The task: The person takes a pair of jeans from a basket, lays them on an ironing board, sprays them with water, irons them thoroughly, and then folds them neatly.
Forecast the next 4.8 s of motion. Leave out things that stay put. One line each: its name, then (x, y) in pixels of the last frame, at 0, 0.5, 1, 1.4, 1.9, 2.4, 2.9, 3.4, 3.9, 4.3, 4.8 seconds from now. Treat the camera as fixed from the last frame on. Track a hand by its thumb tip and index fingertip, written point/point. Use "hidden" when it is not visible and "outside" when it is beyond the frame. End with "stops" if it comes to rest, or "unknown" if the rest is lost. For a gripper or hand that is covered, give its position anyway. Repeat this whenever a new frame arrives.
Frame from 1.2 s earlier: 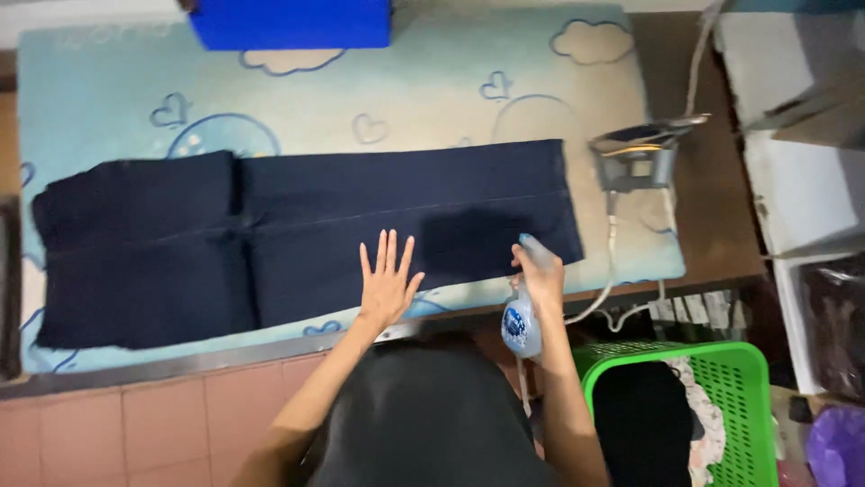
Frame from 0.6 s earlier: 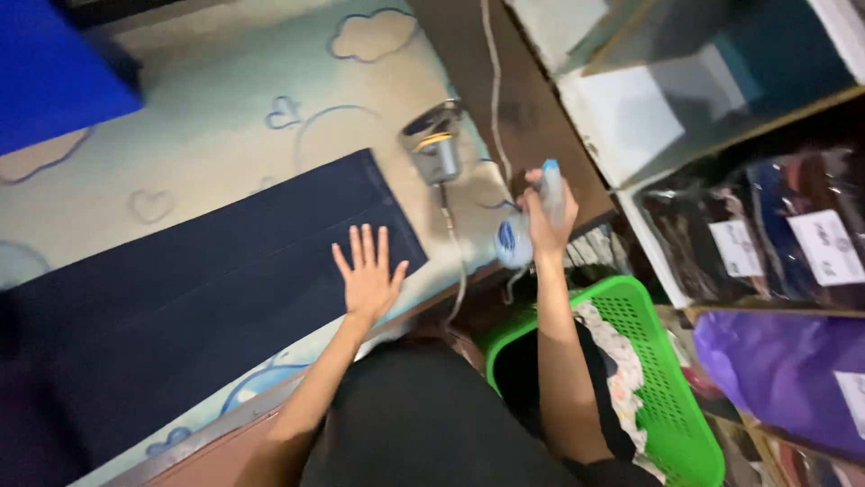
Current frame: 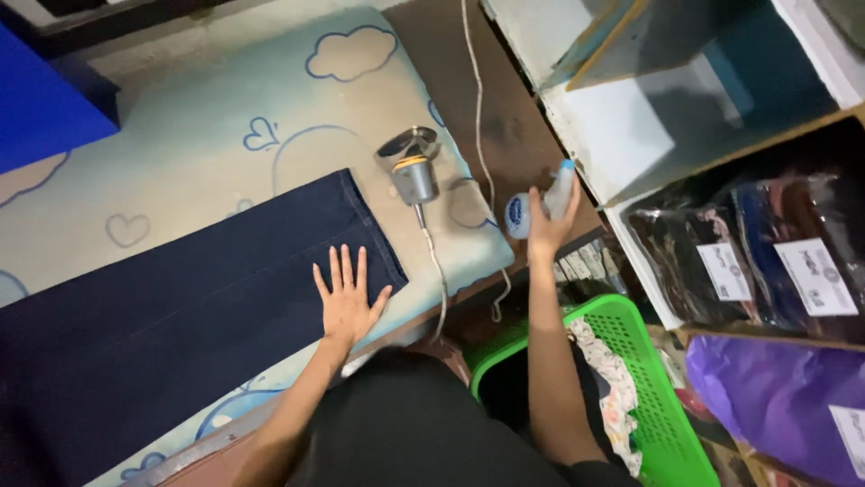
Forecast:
grey corded clothes iron: (411, 165) (411, 168) (279, 253) (328, 231) (313, 270) (234, 304) (333, 267) (260, 258) (177, 329) (190, 355) (336, 228)
left hand: (392, 289)/(364, 249) (372, 294)/(360, 261) (209, 348)/(169, 322) (205, 349)/(159, 324) (203, 350)/(157, 325) (186, 351)/(158, 328) (189, 373)/(166, 339) (166, 409)/(132, 378) (113, 425)/(81, 404) (91, 415)/(67, 400) (197, 362)/(156, 345)
right hand: (534, 187)/(575, 173) (398, 201)/(438, 183) (260, 241)/(293, 233) (319, 205)/(344, 204) (303, 242)/(333, 252) (217, 287)/(248, 284) (326, 238)/(354, 246) (242, 228)/(269, 232) (154, 337)/(195, 309) (180, 370)/(201, 335) (316, 208)/(343, 203)

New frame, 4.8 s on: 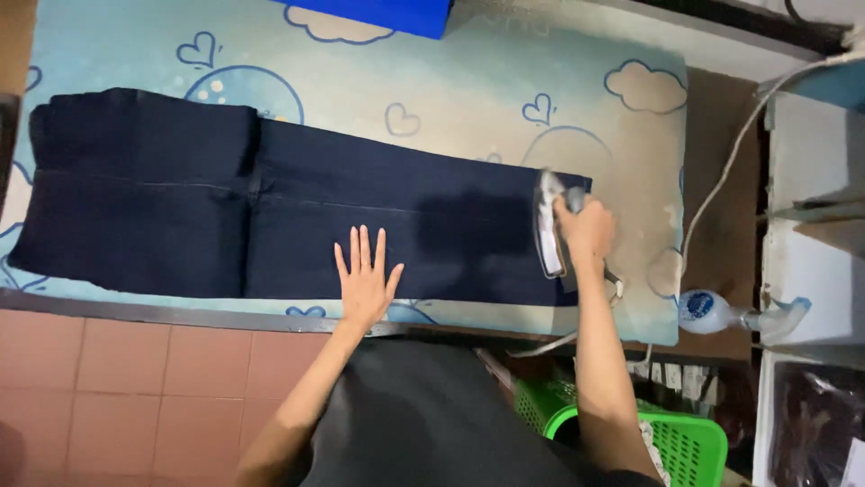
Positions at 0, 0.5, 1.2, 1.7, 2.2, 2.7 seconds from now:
grey corded clothes iron: (558, 225) (320, 176) (554, 230) (293, 253) (323, 247) (297, 259)
left hand: (402, 263)/(384, 230) (348, 269)/(318, 238) (344, 275)/(323, 237) (238, 290)/(207, 265) (226, 307)/(206, 267) (187, 294)/(197, 266)
right hand: (559, 200)/(578, 208) (280, 164)/(314, 157) (568, 202)/(584, 219) (263, 249)/(298, 242) (299, 241)/(331, 230) (276, 249)/(309, 244)

